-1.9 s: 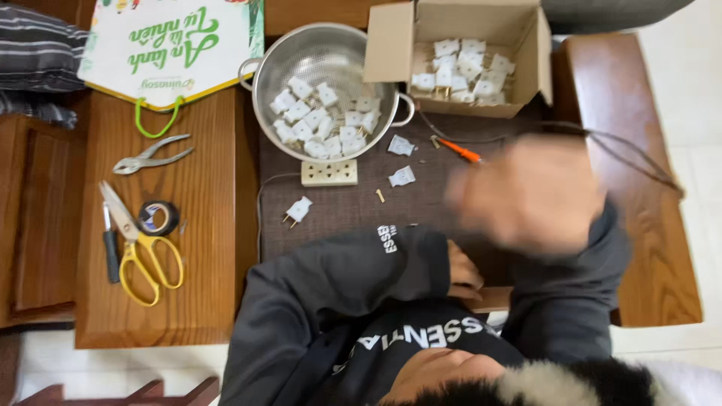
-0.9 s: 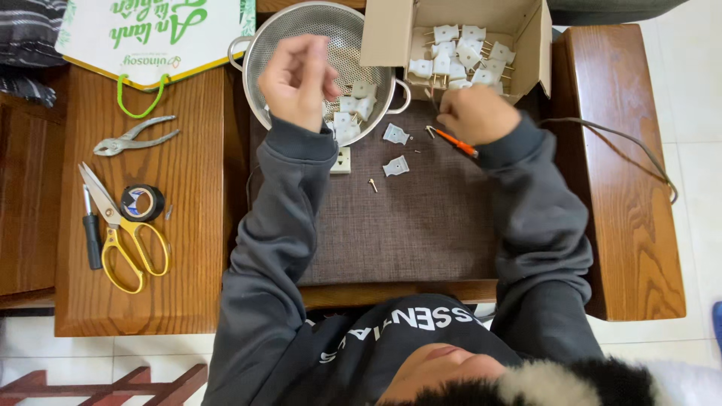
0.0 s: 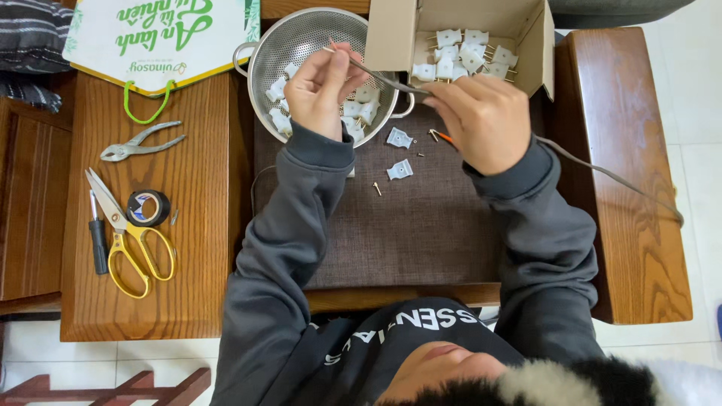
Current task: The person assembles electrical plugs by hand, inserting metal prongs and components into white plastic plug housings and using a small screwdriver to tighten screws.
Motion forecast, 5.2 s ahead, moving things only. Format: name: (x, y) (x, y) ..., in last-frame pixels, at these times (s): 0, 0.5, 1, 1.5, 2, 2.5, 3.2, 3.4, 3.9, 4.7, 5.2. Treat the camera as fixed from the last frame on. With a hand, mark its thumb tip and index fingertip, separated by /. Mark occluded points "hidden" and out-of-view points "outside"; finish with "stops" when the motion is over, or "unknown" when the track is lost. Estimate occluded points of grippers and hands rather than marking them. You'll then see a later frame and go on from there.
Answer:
grey-brown electrical cord: (544, 141) (556, 147) (553, 151) (552, 153) (551, 154) (561, 154) (559, 154) (553, 152) (517, 138) (516, 135) (527, 137)
brass plug prong: (378, 188) (378, 188) (378, 188) (378, 188) (378, 188) (378, 188) (378, 188) (378, 188) hidden hidden (408, 88)
left hand: (346, 59)/(350, 51) (409, 103)/(419, 95) (408, 103)/(409, 94) (407, 98)/(408, 89) (410, 106)/(413, 100) (407, 108)/(411, 103) (409, 108)/(411, 102) (410, 106)/(411, 99) (387, 82)/(383, 78) (388, 84)/(387, 70) (412, 101)/(408, 86)
right hand: (425, 95)/(430, 87) (416, 106)/(413, 74) (419, 95)/(415, 92) (416, 97)/(414, 86) (413, 103)/(416, 80) (421, 98)/(420, 99) (417, 98)/(416, 98) (420, 93)/(418, 94) (375, 198)/(377, 178) (374, 171)/(374, 171) (415, 89)/(414, 80)

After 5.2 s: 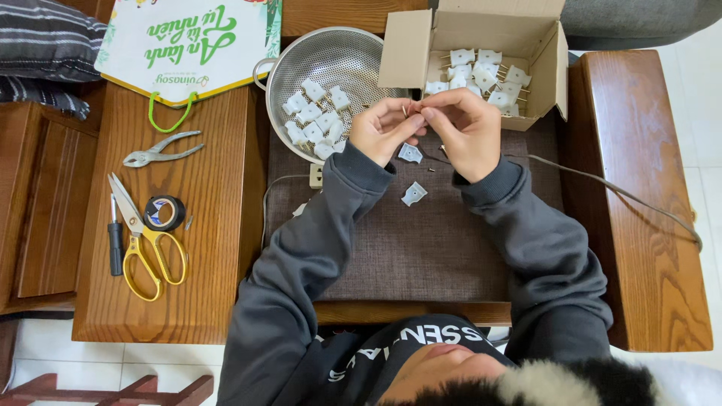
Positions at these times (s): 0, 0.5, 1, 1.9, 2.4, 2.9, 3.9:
left hand: (423, 119)/(419, 104) (430, 124)/(423, 104) (411, 112)/(406, 103) stops
right hand: (426, 107)/(425, 99) (431, 101)/(428, 96) (416, 113)/(416, 113) stops

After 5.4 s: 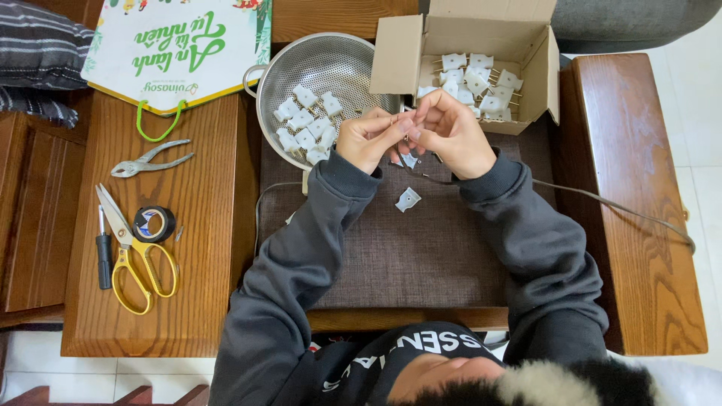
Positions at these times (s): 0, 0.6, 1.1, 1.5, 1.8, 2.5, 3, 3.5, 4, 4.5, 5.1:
grey-brown electrical cord: (538, 182) (549, 185) (543, 184) (541, 185) (541, 188) (543, 183) (541, 177) (524, 168) stops
brass plug prong: (411, 124) (433, 106) (425, 115) (423, 118) (419, 120) (420, 120) (419, 125) (407, 111) stops
left hand: (407, 123)/(408, 109) (406, 123)/(406, 118) (414, 130)/(416, 126) (414, 129)/(417, 125) (410, 129)/(413, 124) (408, 124)/(416, 125) (414, 132)/(421, 129) (404, 120)/(411, 123) stops
right hand: (408, 131)/(415, 115) (440, 102)/(437, 100) (433, 108)/(427, 107) (430, 107)/(425, 104) (428, 111)/(422, 113) (427, 112)/(421, 113) (420, 117)/(411, 113) (415, 116)/(416, 119) (413, 118)/(411, 117) (415, 118)/(413, 119) (423, 114)/(424, 113)

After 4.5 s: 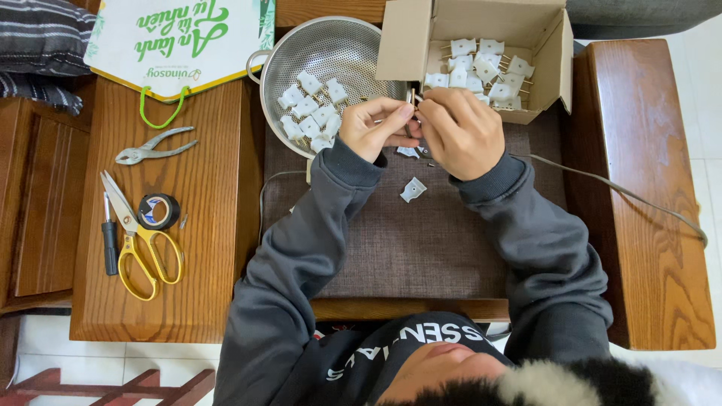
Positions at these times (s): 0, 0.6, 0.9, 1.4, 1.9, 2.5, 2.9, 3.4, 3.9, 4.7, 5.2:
grey-brown electrical cord: (535, 156) (538, 157) (568, 170) (560, 168) (564, 169) (582, 172) (593, 175) (585, 174) (585, 176) (586, 177) (592, 180)
orange screwdriver: (459, 146) (459, 146) (459, 146) (461, 141) (463, 134) (489, 42) (461, 84) (448, 97) (450, 97) (449, 91) (447, 89)
brass plug prong: (412, 98) (413, 99) (412, 98) (409, 95) (405, 92) (378, 72) (375, 72) (381, 76) (381, 76) (388, 81) (389, 80)
left hand: (410, 107)/(415, 108) (412, 110)/(417, 110) (411, 109)/(415, 107) (408, 105)/(412, 105) (404, 102)/(409, 102) (378, 87)/(386, 85) (376, 86)/(385, 84) (383, 90)/(391, 85) (383, 91)/(392, 84) stops
right hand: (421, 105)/(420, 106) (430, 101)/(431, 101) (482, 135)/(483, 140) (471, 145)/(479, 146) (472, 143)/(478, 139) (494, 61)/(497, 13) (469, 78)/(464, 67) (452, 90)/(447, 82) (455, 87)/(447, 82) (461, 79)/(469, 78) (472, 87)/(487, 78)

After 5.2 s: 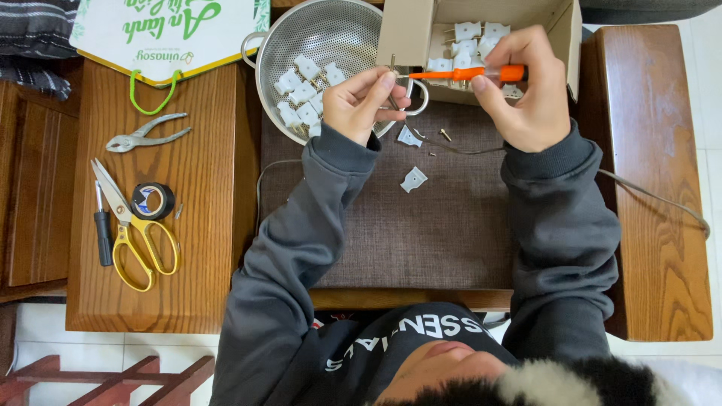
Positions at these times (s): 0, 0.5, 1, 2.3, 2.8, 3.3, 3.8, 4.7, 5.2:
grey-brown electrical cord: (601, 171) (593, 170) (589, 171) (588, 166) (604, 168) (585, 165) (567, 159) (559, 158) (562, 170)
orange screwdriver: (466, 74) (466, 75) (461, 80) (459, 83) (458, 129) hidden hidden (457, 132) (457, 132)
brass plug prong: (393, 64) (392, 64) (389, 62) (388, 62) (401, 68) (418, 86) (426, 78) (434, 79) (428, 75)
left hand: (391, 78)/(398, 72) (390, 80)/(399, 73) (387, 78)/(394, 67) (388, 79)/(395, 69) (398, 82)/(401, 76) (419, 104)/(415, 86) (418, 100)/(414, 87) (425, 106)/(425, 97) (420, 102)/(423, 90)
right hand: (479, 73)/(496, 63) (490, 60)/(490, 67) (461, 78)/(472, 71) (459, 77)/(462, 81) (472, 129)/(473, 127) (429, 117)/(422, 105) (424, 106)/(423, 100) (429, 87)/(432, 91) (446, 77)/(443, 74)

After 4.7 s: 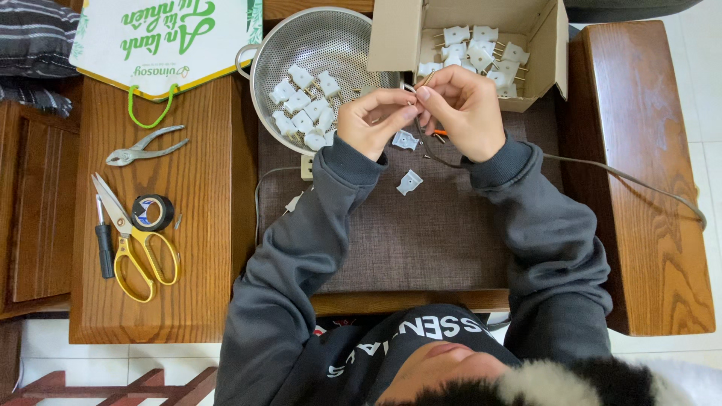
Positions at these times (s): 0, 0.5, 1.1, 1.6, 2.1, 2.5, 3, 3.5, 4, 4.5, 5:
grey-brown electrical cord: (547, 156) (551, 167) (568, 173) (573, 172) (536, 167) (559, 165) (540, 155) (534, 160) (539, 159) (570, 159) (560, 160)
orange screwdriver: (441, 132) (441, 132) (441, 132) (441, 132) (441, 132) (441, 132) (433, 139) (428, 143) (449, 141) (473, 138) hidden
brass plug prong: (422, 82) (416, 79) (421, 86) (426, 92) (450, 120) (410, 82) (411, 81) (401, 88) (402, 89) (377, 73) (368, 73)
left hand: (414, 110)/(414, 101) (410, 105)/(412, 94) (419, 120)/(418, 106) (410, 112)/(409, 106) (431, 139)/(433, 126) (405, 101)/(401, 90) (409, 101)/(411, 91) (410, 104)/(414, 94) (411, 105)/(415, 95) (382, 92)/(382, 87) (374, 88)/(376, 85)
right hand: (417, 91)/(420, 94) (433, 80)/(430, 78) (421, 107)/(421, 105) (447, 76)/(452, 83) (422, 156)/(427, 143) (432, 102)/(427, 95) (426, 145)/(429, 138) (441, 136)/(438, 129) (449, 131)/(445, 120) (460, 117)/(457, 111) (429, 127)/(424, 124)

